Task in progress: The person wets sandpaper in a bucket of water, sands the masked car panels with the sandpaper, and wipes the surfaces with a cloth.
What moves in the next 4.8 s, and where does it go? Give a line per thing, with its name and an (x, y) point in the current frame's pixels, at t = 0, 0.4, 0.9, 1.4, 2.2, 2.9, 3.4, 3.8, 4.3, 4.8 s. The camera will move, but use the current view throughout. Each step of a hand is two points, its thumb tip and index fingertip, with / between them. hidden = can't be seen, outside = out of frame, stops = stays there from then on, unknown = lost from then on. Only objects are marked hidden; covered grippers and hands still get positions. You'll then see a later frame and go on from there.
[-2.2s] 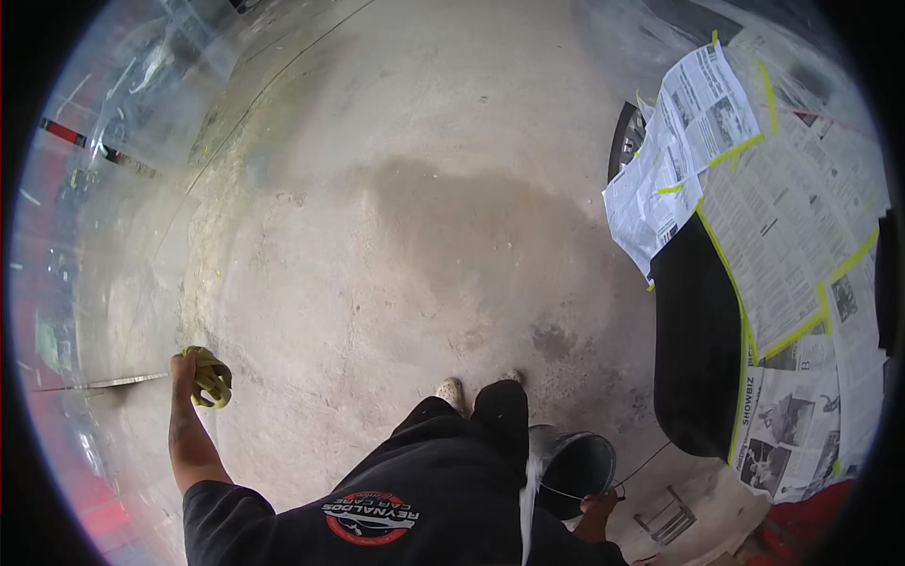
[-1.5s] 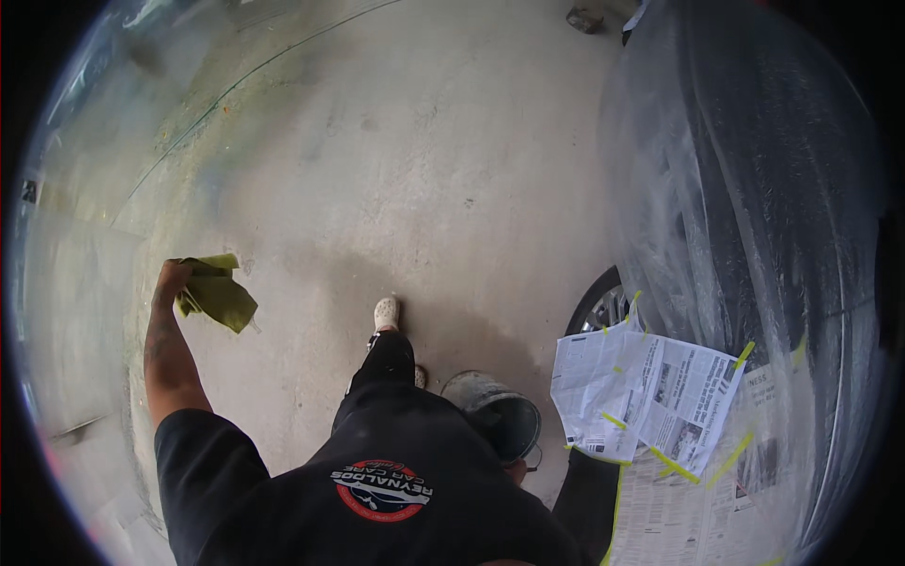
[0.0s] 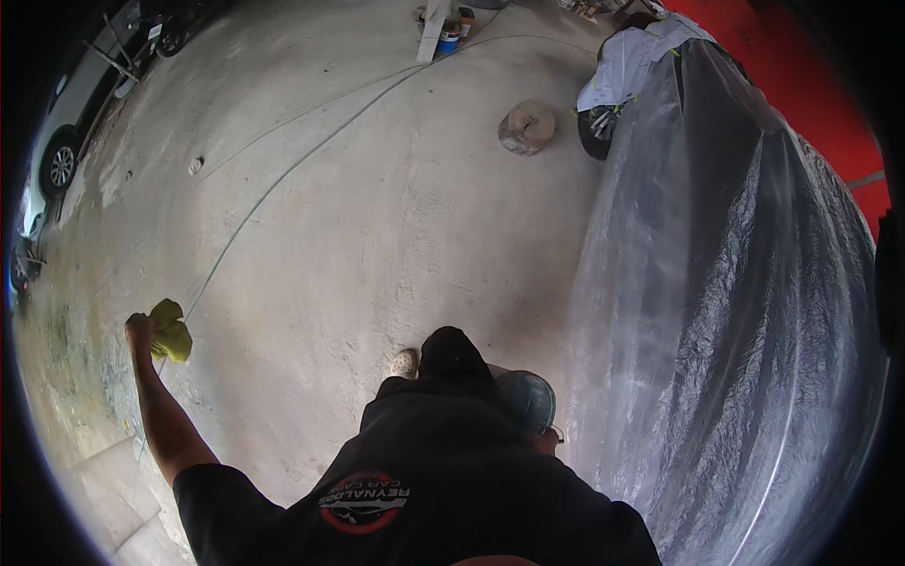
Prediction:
yellow-green cloth: (168, 331) (214, 165) (275, 73) (512, 7) outside outside outside (581, 38) (572, 30) (577, 38)
dark plastic bucket: (523, 400) (535, 285) (526, 154) (529, 116) (554, 57) (571, 59) stops
left hand: (159, 310)/(155, 313) (191, 140)/(194, 133) (282, 55)/(279, 57) (526, 5)/(515, 8) outside outside outside/(593, 4) (586, 37)/(587, 42) (579, 31)/(579, 34) (584, 39)/(585, 43)
right hand: (532, 427)/(533, 425) (541, 303)/(549, 306) (530, 169)/(535, 168) (520, 122)/(520, 130) (551, 58)/(551, 58) (570, 56)/(566, 54) (571, 63)/(572, 67) (581, 77)/(587, 76) (544, 96)/(547, 104) (550, 88)/(553, 93)

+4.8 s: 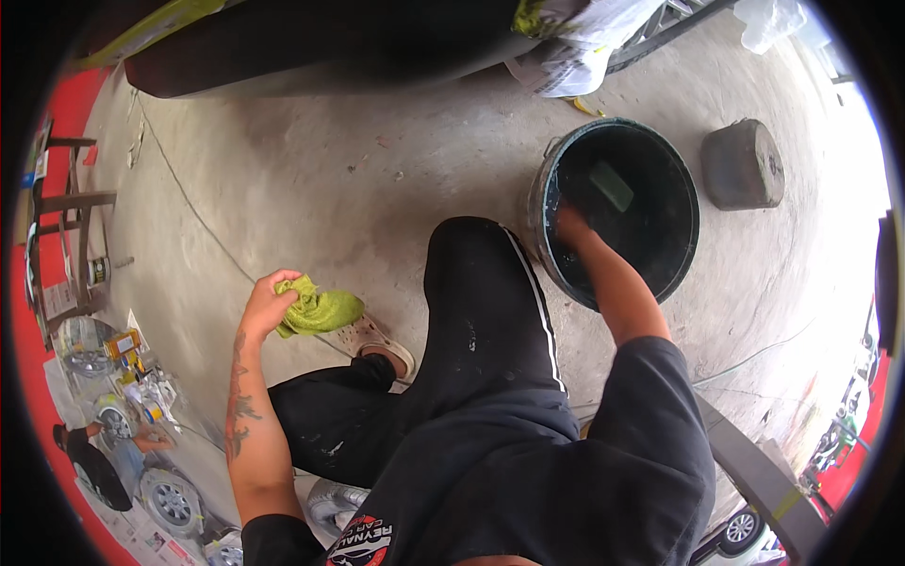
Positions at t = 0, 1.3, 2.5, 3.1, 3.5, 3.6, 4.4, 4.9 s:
yellow-green cloth: (317, 308) (315, 319) (555, 288) (587, 266) (440, 243) (325, 266) (209, 227) (223, 277)
sandpaper sheet: hidden (603, 178) (615, 233) (642, 194) (625, 194) (618, 194) (572, 197) hidden
left hand: (293, 290)/(300, 274) (296, 297)/(302, 282) (594, 232)/(596, 221) (586, 230)/(614, 200) (418, 190)/(430, 161) (302, 217)/(302, 193) (214, 185)/(215, 183) (227, 245)/(228, 243)
right hand: (561, 218)/(558, 202) (634, 194)/(632, 193) (635, 248)/(641, 236) (629, 203)/(629, 191) (579, 210)/(575, 202) (571, 221)/(569, 214) (582, 207)/(606, 196) unknown

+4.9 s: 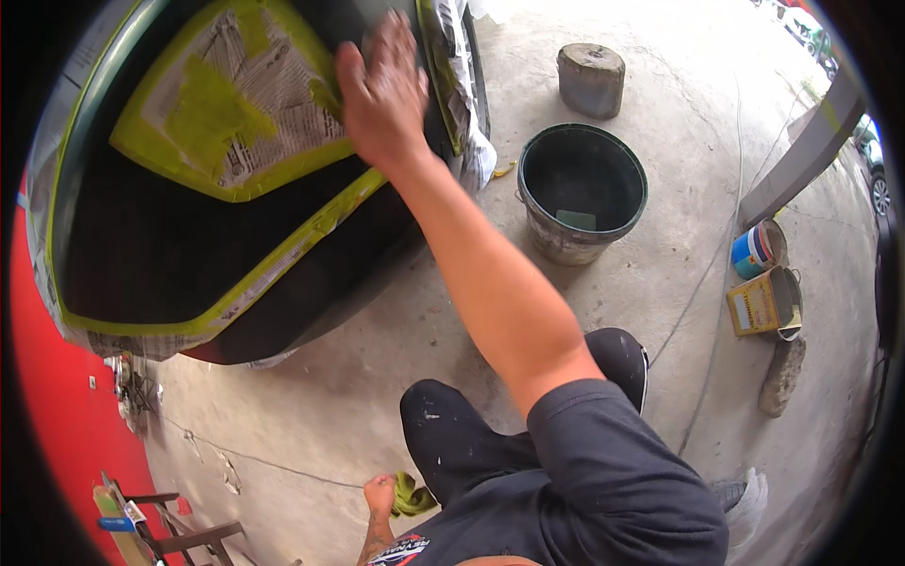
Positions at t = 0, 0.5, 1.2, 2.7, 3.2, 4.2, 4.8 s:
yellow-green cloth: (410, 495) (408, 499) (407, 506) hidden hidden hidden (425, 520)
sandpaper sheet: (379, 40) (360, 28) (422, 231) (414, 271) (417, 217) (448, 175) (328, 299)
left hand: (394, 469)/(393, 470) (389, 479)/(388, 480) (388, 483)/(388, 485) (462, 467)/(456, 467) (461, 465)/(454, 464) (441, 496)/(433, 493) (441, 510)/(432, 505)
right hand: (359, 69)/(405, 33) (340, 45)/(390, 5) (407, 230)/(442, 199) (435, 229)/(441, 229) (402, 225)/(431, 193) (431, 185)/(458, 162) (340, 340)/(317, 298)

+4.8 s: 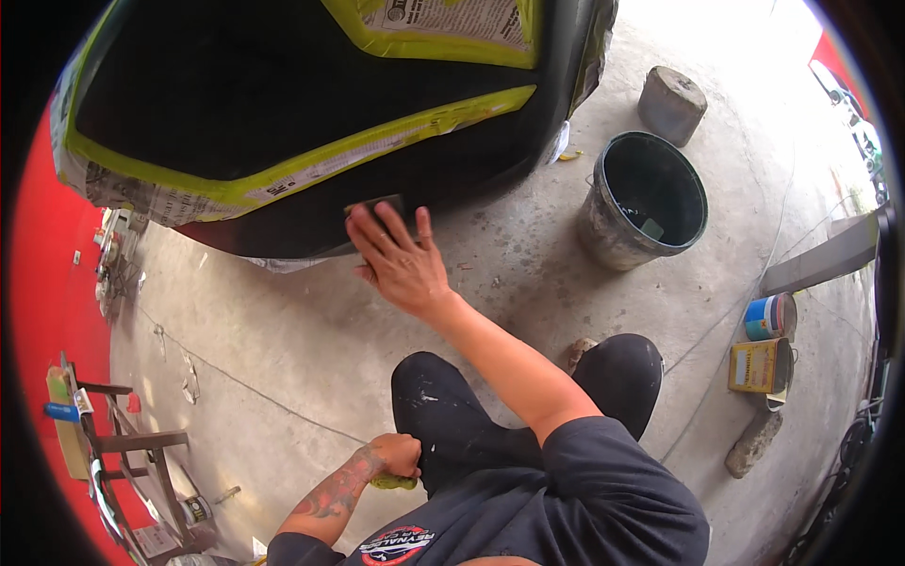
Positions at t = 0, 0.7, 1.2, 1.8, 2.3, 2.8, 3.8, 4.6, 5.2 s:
yellow-green cloth: (394, 480) (377, 491) (365, 510) (363, 495) (374, 499) (377, 504) (370, 502) (363, 492) (364, 489)
sandpaper sheet: (375, 211) (537, 142) (522, 146) (502, 171) (552, 121) (545, 123) (544, 137) hidden hidden
left hand: (416, 472)/(406, 465) (401, 481)/(389, 474) (387, 498)/(373, 493) (385, 483)/(369, 480) (393, 485)/(377, 483) (395, 487)/(378, 485) (389, 488)/(373, 485) (384, 475)/(369, 470) (386, 475)/(370, 470)
right hand: (371, 259)/(364, 204) (486, 143)/(542, 135) (487, 150)/(531, 142) (493, 164)/(530, 156) (540, 128)/(553, 116) (545, 127)/(556, 113) (514, 135)/(540, 122) (504, 187)/(461, 169) (511, 195)/(472, 178)

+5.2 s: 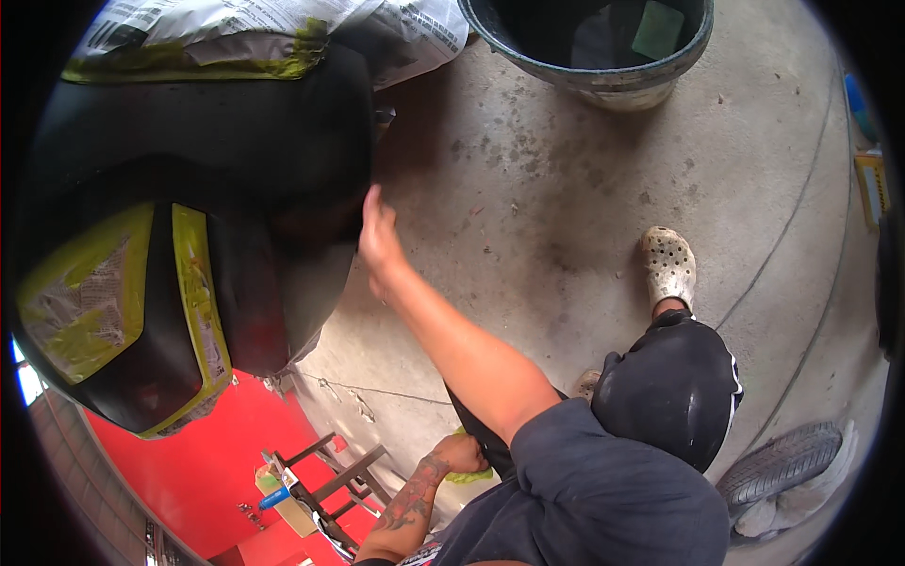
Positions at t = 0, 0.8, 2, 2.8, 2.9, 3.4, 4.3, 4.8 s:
sandpaper sheet: hidden (337, 109) (295, 121) (347, 92) (302, 143) (332, 89) (346, 145) (339, 188)
right hand: (382, 180)/(358, 179) (327, 131)/(353, 81) (276, 161)/(306, 89) (315, 129)/(348, 73) (291, 177)/(319, 108) (318, 114)/(342, 65) (333, 150)/(363, 98) (373, 146)/(356, 143)

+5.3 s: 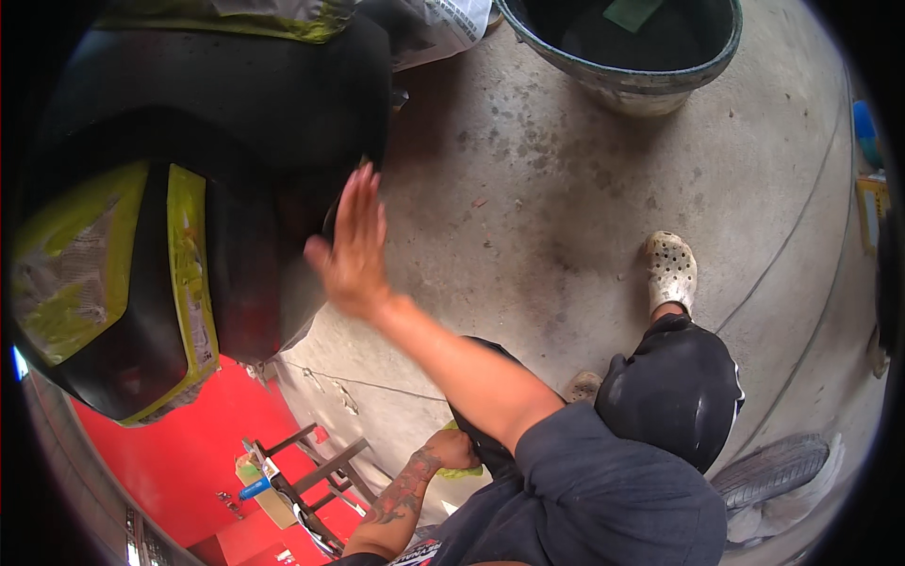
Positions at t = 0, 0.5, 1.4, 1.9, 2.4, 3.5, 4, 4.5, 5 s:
yellow-green cloth: (458, 468) (447, 444) (414, 353) (468, 481) (476, 463) (461, 467) (459, 466) stops
sandpaper sheet: (337, 212) (474, 122) (432, 71) (384, 49) (455, 68) (317, 280) (309, 267) (340, 183) hidden
left hand: (478, 456)/(467, 452) (466, 413)/(468, 407) (409, 341)/(396, 319) (481, 458)/(472, 457) (477, 457)/(466, 454) (481, 449)/(473, 439) (476, 450)/(465, 445) (475, 457)/(463, 453) (472, 458)/(465, 449)
right hand: (311, 220)/(359, 158) (515, 114)/(507, 95) (409, 75)/(417, 49) (358, 81)/(387, 38) (375, 103)/(392, 81) (304, 319)/(308, 265) (304, 309)/(292, 264) (308, 231)/(347, 168) (373, 114)/(400, 87)

